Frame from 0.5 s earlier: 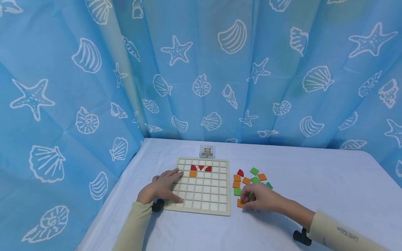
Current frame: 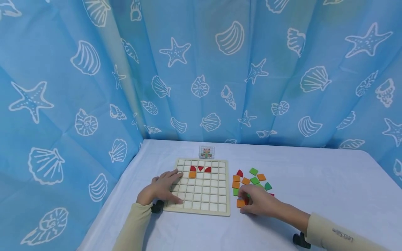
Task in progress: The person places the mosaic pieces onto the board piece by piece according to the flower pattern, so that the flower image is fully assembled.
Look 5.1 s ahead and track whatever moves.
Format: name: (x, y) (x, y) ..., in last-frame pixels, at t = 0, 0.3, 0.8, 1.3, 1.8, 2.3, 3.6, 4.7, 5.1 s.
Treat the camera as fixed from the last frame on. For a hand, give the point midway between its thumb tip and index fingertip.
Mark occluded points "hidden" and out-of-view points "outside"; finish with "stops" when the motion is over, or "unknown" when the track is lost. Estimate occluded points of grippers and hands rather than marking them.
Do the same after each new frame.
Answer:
orange square tile: (241, 204) (240, 203) (240, 198) (240, 199) (239, 194) (238, 175) (226, 161) (201, 170) (199, 172)
right hand: (239, 201) (236, 201) (237, 198) (236, 198) (237, 196) (237, 175) (227, 157) (204, 167) (202, 170)

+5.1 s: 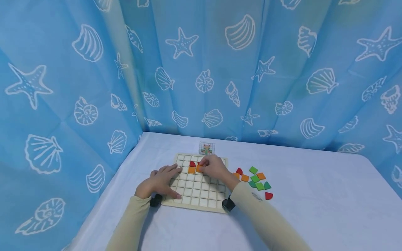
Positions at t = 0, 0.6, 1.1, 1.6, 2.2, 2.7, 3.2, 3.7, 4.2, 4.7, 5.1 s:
right hand: (202, 166) (202, 169) (204, 168) (219, 164) (243, 163) (256, 163) (260, 173) stops

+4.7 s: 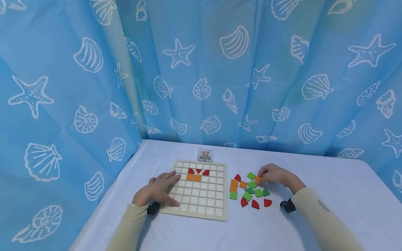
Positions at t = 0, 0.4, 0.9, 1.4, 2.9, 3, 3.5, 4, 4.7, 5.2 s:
orange square tile: (258, 180) (258, 179) (258, 173) (259, 173) (219, 167) (215, 167) (207, 173) (205, 176) stops
right hand: (259, 179) (260, 178) (258, 174) (259, 174) (220, 165) (217, 166) (211, 170) (208, 173) (209, 176) (209, 176)

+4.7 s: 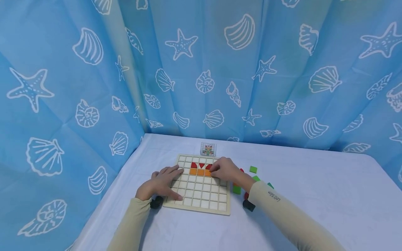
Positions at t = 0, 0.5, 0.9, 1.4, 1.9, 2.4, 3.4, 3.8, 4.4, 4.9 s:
orange square tile: (247, 180) (247, 180) (247, 180) (247, 180) (247, 180) (247, 180) (247, 179) (247, 179) (245, 177) (243, 166)
right hand: (212, 171) (212, 171) (220, 165) (236, 167) (247, 172) (247, 175) (247, 178) (247, 177) (245, 176) (243, 165)

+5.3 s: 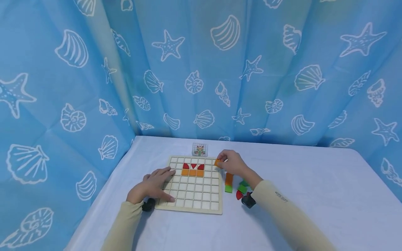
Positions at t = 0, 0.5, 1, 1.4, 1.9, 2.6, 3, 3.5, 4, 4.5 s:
orange square tile: (219, 163) (202, 169) (193, 174) (192, 178) stops
right hand: (219, 161) (205, 165) (196, 171) (195, 174) (195, 177) (196, 176) (211, 169) (229, 170) (243, 181) (243, 182)

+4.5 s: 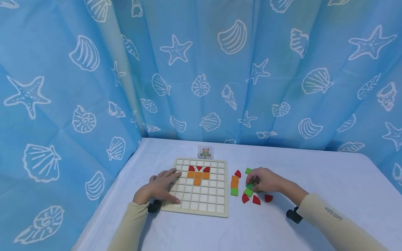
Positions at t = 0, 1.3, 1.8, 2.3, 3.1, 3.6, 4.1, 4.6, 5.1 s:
dark green quarter-circle tile: (251, 185) (245, 182) (245, 175) (235, 173) (217, 173) (199, 173) (192, 178) (189, 180) (189, 180)
right hand: (249, 185) (246, 181) (244, 176) (236, 175) (219, 172) (201, 171) (194, 175) (194, 177) (193, 178)

